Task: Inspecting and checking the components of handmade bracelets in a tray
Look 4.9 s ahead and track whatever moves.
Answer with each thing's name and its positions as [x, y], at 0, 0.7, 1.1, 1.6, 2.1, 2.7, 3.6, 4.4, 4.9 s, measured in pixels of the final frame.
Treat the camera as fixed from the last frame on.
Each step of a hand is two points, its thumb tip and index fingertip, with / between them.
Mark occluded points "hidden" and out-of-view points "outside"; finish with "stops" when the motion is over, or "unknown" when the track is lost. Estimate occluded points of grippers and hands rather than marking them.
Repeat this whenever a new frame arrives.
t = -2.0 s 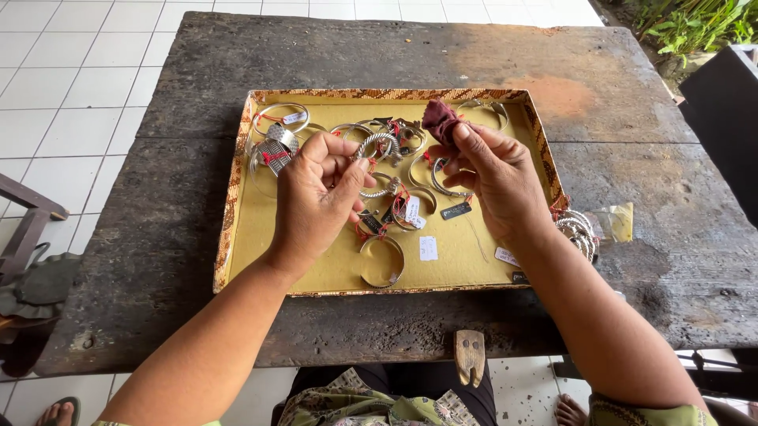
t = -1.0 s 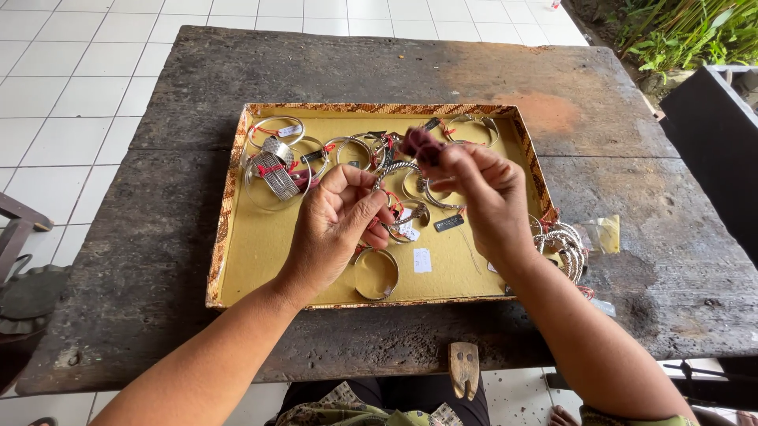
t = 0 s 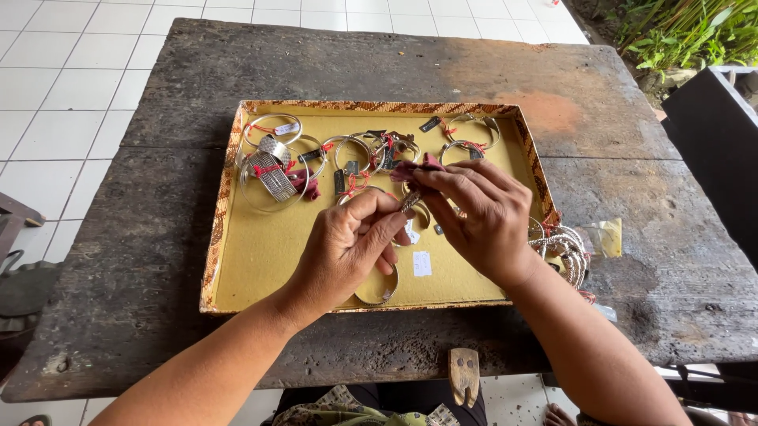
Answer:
twisted silver cuff bracelet: [409, 202] [403, 209] [404, 212] [395, 209] [397, 207] [393, 219] [394, 202] [405, 202] [397, 212]
maroon polishing cloth: [417, 172] [412, 173] [413, 222] [417, 214] [416, 216] [408, 240] [402, 198] [412, 180] [404, 193]
left hand: [405, 218]/[407, 223] [400, 216]/[400, 228] [386, 202]/[391, 229] [383, 196]/[388, 221] [383, 193]/[392, 220] [407, 210]/[408, 240] [373, 185]/[377, 214] [397, 207]/[400, 244] [404, 215]/[413, 255]
right hand: [419, 186]/[420, 180] [407, 197]/[406, 183] [412, 207]/[416, 217] [419, 183]/[408, 219] [425, 197]/[412, 212] [398, 205]/[399, 243] [417, 201]/[400, 188] [412, 192]/[413, 183] [413, 204]/[404, 205]

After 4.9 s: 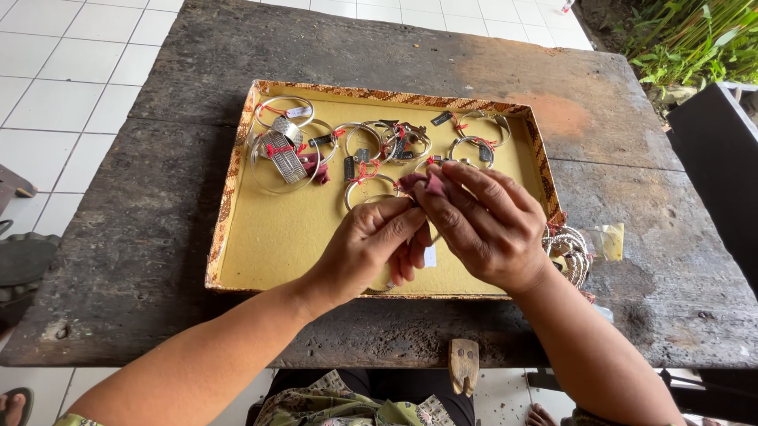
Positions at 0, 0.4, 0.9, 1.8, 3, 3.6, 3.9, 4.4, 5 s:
twisted silver cuff bracelet: [416, 202] [431, 204] [428, 193] [408, 187] [403, 178] [395, 197] stops
maroon polishing cloth: [424, 183] [432, 169] [426, 176] [449, 150] [426, 164] [411, 199] [407, 200] [417, 186] [407, 209]
left hand: [422, 206]/[428, 246] [425, 222]/[426, 241] [418, 208]/[423, 238] [378, 171]/[391, 202] [375, 168]/[383, 202] [388, 170]/[404, 160] [386, 173]/[399, 154] [384, 164]/[404, 168] [395, 173]/[412, 174]
right hand: [432, 195]/[424, 195] [439, 179]/[432, 169] [429, 178]/[427, 166] [463, 149]/[448, 160] [431, 169]/[397, 187] [397, 210]/[414, 215] [396, 219]/[414, 221] [420, 171]/[406, 204] [403, 210]/[404, 231]

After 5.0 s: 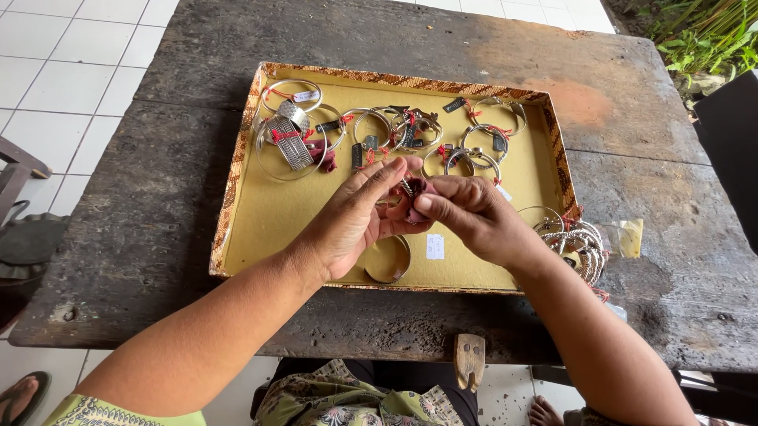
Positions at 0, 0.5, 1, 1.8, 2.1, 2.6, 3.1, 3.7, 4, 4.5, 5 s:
maroon polishing cloth: [416, 200] [417, 199] [409, 190] [410, 192] [414, 182] [403, 199] [417, 188] [436, 210] [427, 189] [414, 204] [414, 209]
left hand: [404, 162]/[421, 164] [401, 164]/[418, 163] [394, 155]/[409, 168] [396, 162]/[407, 174] [396, 159]/[413, 174] [391, 160]/[406, 173] [392, 159]/[410, 175] [400, 167]/[411, 180] [396, 153]/[414, 173] [406, 161]/[415, 186] [405, 166]/[415, 181]
right hand: [411, 201]/[412, 223] [399, 207]/[401, 223] [403, 196]/[396, 209] [393, 206]/[395, 215] [406, 190]/[402, 211] [398, 206]/[393, 198] [423, 175]/[410, 191] [420, 195]/[405, 203] [430, 164]/[407, 174] [402, 181]/[397, 222] [412, 183]/[414, 196]

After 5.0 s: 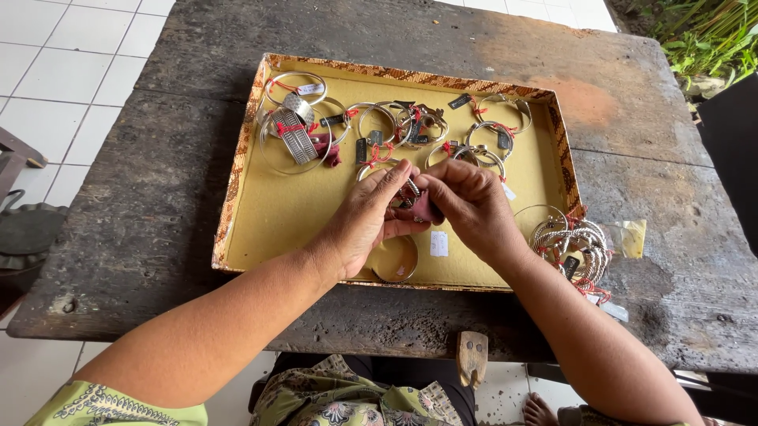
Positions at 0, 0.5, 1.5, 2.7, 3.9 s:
twisted silver cuff bracelet: [409, 191] [406, 189] [405, 189] [397, 176] [399, 177]
maroon polishing cloth: [418, 207] [416, 196] [412, 197] [409, 188] [419, 173]
left hand: [411, 163]/[420, 178] [405, 156]/[415, 173] [402, 157]/[411, 172] [380, 139]/[397, 167] [390, 151]/[405, 157]
right hand: [417, 181]/[419, 194] [405, 206]/[409, 202] [418, 202]/[412, 195] [403, 203]/[406, 194] [418, 181]/[410, 151]

